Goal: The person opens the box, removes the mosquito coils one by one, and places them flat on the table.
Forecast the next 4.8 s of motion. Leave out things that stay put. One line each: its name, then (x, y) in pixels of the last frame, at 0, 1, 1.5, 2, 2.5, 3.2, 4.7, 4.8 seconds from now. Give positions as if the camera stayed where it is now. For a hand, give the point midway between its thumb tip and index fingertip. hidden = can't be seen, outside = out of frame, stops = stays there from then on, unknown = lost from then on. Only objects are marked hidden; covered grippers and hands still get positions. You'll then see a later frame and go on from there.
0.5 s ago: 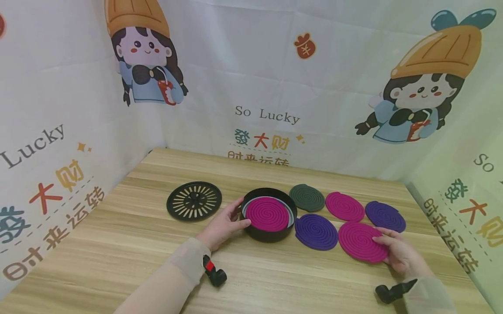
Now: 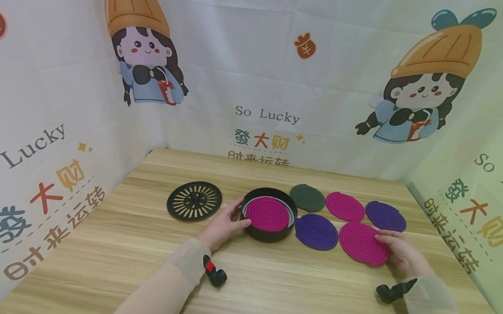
right hand: (359, 229) (369, 226) (373, 225) (365, 210) (324, 191) (283, 183) (270, 191) (270, 192)

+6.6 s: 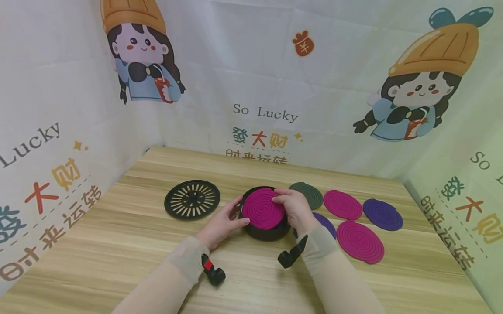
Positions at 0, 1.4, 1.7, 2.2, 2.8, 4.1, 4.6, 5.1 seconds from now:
pink mosquito coil: (263, 208) (267, 207) (272, 203) (304, 202) (358, 217) hidden (412, 252) (410, 255)
right hand: (265, 191) (269, 192) (276, 189) (305, 192) (356, 208) unknown

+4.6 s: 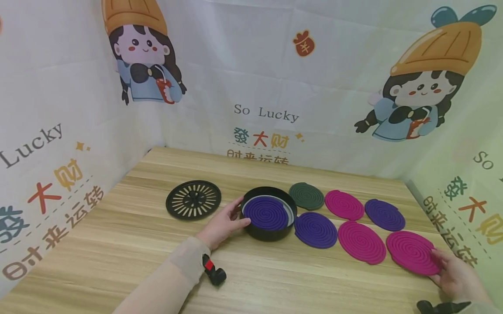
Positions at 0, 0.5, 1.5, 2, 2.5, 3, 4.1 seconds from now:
right hand: (414, 237) (418, 245) (411, 227) (348, 197) (294, 186) (274, 188) (268, 189)

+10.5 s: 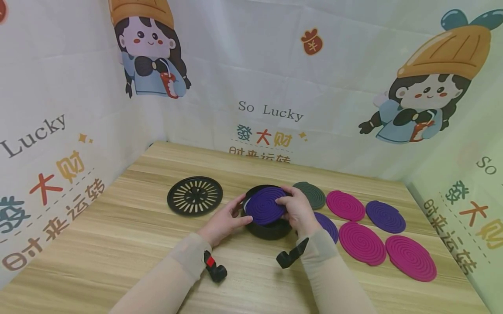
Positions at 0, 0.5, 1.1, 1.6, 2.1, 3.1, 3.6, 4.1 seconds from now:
purple mosquito coil: (266, 206) (274, 201) (290, 201) (311, 206) (327, 218) (346, 265) (344, 275) (338, 281)
right hand: (271, 191) (280, 188) (296, 190) (314, 196) (326, 207) (341, 243) (338, 248) (341, 249)

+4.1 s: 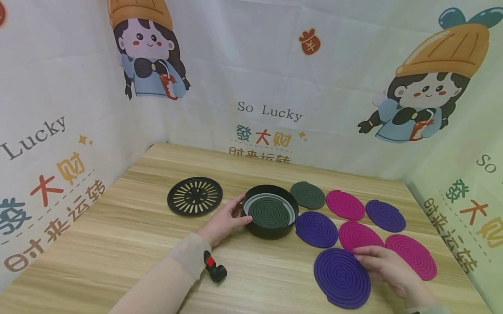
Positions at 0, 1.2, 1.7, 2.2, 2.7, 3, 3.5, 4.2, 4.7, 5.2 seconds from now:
right hand: (341, 249) (316, 202) (294, 186) (278, 180) (268, 186) stops

